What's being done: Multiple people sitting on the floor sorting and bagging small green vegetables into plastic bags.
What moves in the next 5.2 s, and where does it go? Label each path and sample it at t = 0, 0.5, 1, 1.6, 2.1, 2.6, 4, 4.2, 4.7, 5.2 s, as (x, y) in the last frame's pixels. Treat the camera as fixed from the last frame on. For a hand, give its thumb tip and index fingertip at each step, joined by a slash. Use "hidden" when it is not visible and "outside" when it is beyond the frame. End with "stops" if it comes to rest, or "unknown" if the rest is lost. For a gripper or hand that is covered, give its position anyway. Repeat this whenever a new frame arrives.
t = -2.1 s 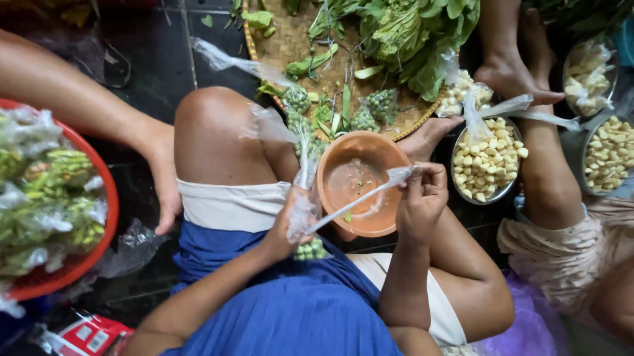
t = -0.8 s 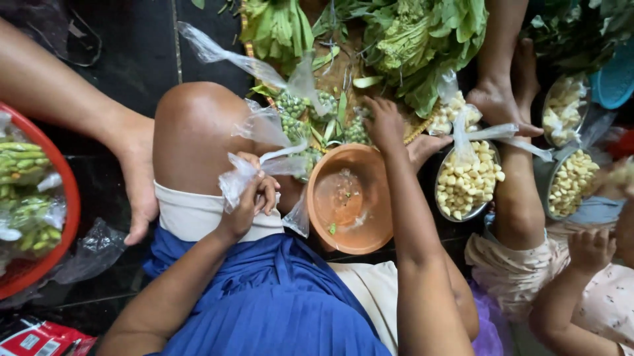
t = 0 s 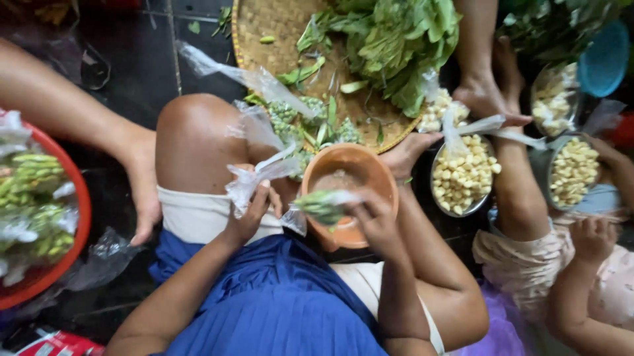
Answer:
small clear bag of green berries: (322, 206) (269, 227) (269, 223) (273, 220) (287, 231) (283, 234) (301, 226) (316, 174) (309, 124) (306, 128)
small clear bag of green berries: (345, 133) (345, 133) (345, 133) (345, 133) (345, 133) (345, 133) (345, 133) (345, 133) (345, 133) (380, 111)
bunch of empty clear plastic bags: (248, 184) (248, 192) (249, 196) (256, 195) (274, 200) (275, 200) (265, 206) (255, 203) (244, 206) (244, 196)
left hand: (272, 188)/(280, 201) (265, 191)/(262, 182) (274, 189)/(276, 212) (276, 187)/(263, 176) (296, 200)/(295, 198) (298, 198)/(290, 188) (285, 212)/(283, 201) (279, 206)/(285, 204) (269, 193)/(267, 210) (261, 193)/(271, 202)
right hand: (342, 204)/(343, 200) (280, 233)/(286, 241) (277, 223)/(281, 232) (286, 217)/(285, 224) (319, 214)/(314, 217) (298, 228)/(294, 221) (326, 218)/(321, 211) (349, 180)/(339, 161) (347, 130)/(343, 116) (383, 114)/(392, 102)

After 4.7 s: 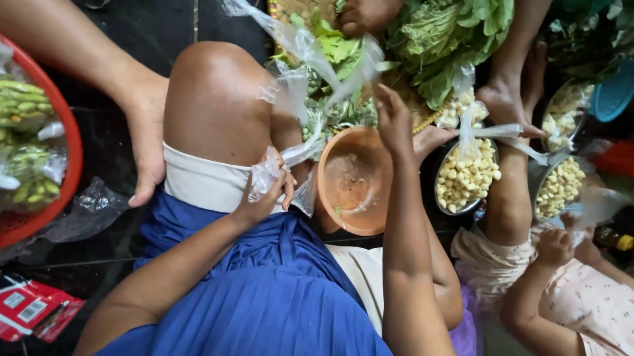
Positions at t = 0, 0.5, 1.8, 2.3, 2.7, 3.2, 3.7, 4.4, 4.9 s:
orange plastic bowl: (357, 181) (357, 181) (357, 181) (357, 181) (357, 181) (357, 181) (357, 181) (449, 137) (446, 172)
small clear bag of green berries: (363, 115) (417, 96) (358, 261) (348, 246) (367, 257) (358, 261) (323, 255) (315, 252) (310, 244)
bunch of empty clear plastic bags: (266, 176) (264, 165) (309, 159) stops
left hand: (293, 167)/(288, 185) (282, 164)/(290, 175) (321, 245)/(329, 240) (317, 234)/(322, 231) (322, 254)/(324, 257) (326, 263)/(327, 265) (307, 250)/(305, 259) (295, 247)/(291, 259) (290, 240)/(289, 251)
right hand: (376, 110)/(375, 94) (417, 100)/(428, 88) (339, 204)/(329, 174) (328, 251)/(334, 236) (364, 293)/(370, 307) (413, 295)/(404, 320) (354, 247)/(357, 221) (445, 189)/(436, 167) (456, 216)/(460, 205)

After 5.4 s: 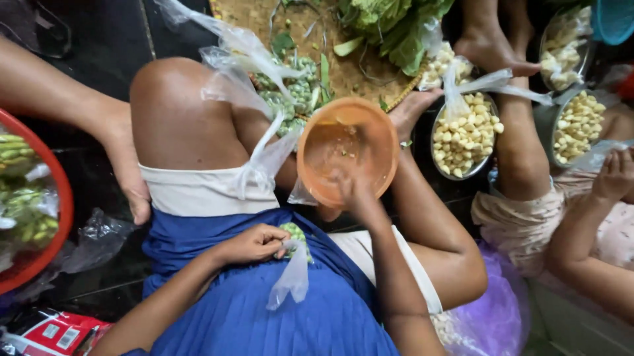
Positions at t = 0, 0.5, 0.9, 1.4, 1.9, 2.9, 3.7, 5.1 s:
right hand: (337, 179)/(331, 161) (345, 157)/(338, 148) (339, 163)/(339, 161) (371, 138)/(376, 129) (352, 157)/(345, 158) (349, 188)/(345, 185) (348, 143)/(341, 141) (348, 232)/(343, 216)

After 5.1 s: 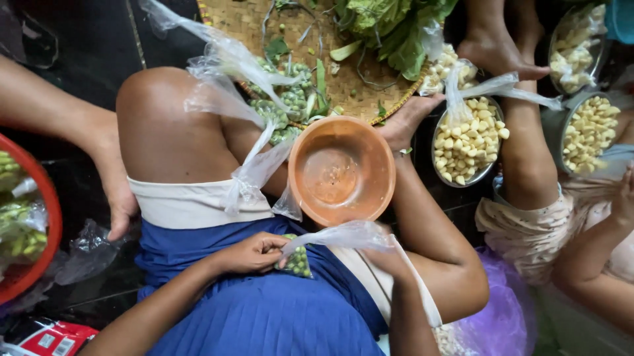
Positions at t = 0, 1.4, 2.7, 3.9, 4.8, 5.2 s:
small clear bag of green berries: (295, 256) (377, 220) (384, 204) (276, 12) stops
left hand: (284, 255)/(289, 263) (347, 231)/(351, 232) (343, 240)/(365, 231) (343, 257)/(360, 251) (339, 255)/(354, 255) (339, 256)/(354, 257)
right hand: (346, 240)/(341, 224) (391, 248)/(391, 240) (425, 222)/(440, 205) (354, 103)/(359, 98) (320, 113)/(321, 109) (302, 128)/(293, 100)

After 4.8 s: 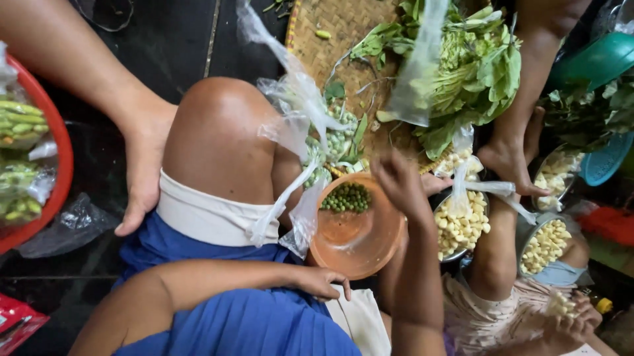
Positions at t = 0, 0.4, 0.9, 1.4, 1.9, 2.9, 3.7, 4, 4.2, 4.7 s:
small clear bag of green berries: (342, 125) (342, 125) (342, 125) (342, 125) (342, 125) (342, 125) (342, 125) (342, 125) (360, 125) (378, 276)
small clear bag of green berries: (333, 146) (338, 151) (389, 179) (389, 257) (401, 261) (418, 275) (421, 152) (413, 174) stops
left hand: (333, 296)/(346, 300) (331, 297)/(344, 302) (332, 292)/(342, 298) (336, 292)/(344, 300) (336, 281)/(345, 288) (335, 286)/(340, 292) (329, 294)/(336, 301) (325, 294)/(333, 299) (326, 292)/(333, 299) (329, 286)/(337, 295)
right hand: (369, 166)/(370, 161) (343, 169)/(345, 143) (375, 203)/(399, 172) (387, 275)/(398, 254) (404, 271)/(416, 262) (445, 317)/(448, 320) (430, 170)/(459, 171) (335, 141)/(346, 108) (354, 142)/(366, 120) (374, 278)/(394, 239)

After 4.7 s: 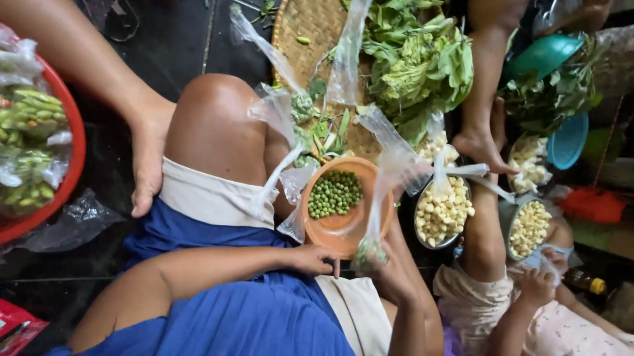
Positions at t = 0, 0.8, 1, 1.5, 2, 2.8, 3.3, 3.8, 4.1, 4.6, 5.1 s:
small clear bag of green berries: (369, 249) (347, 217) (346, 219) (367, 229) (415, 210) (345, 118) stops
small clear bag of green berries: (301, 106) (301, 106) (301, 106) (301, 106) (301, 106) (302, 102) (366, 232) (357, 226) (357, 227) (385, 246) (440, 120)
right hand: (365, 243)/(380, 211) (381, 240)/(389, 229) (346, 239)/(363, 221) (405, 251)/(406, 240) (479, 240)/(482, 239) (296, 110)/(302, 92) (375, 253)/(380, 216) (370, 238)/(372, 235) (403, 257)/(405, 250) (444, 254)/(448, 249) (467, 174)/(479, 169)

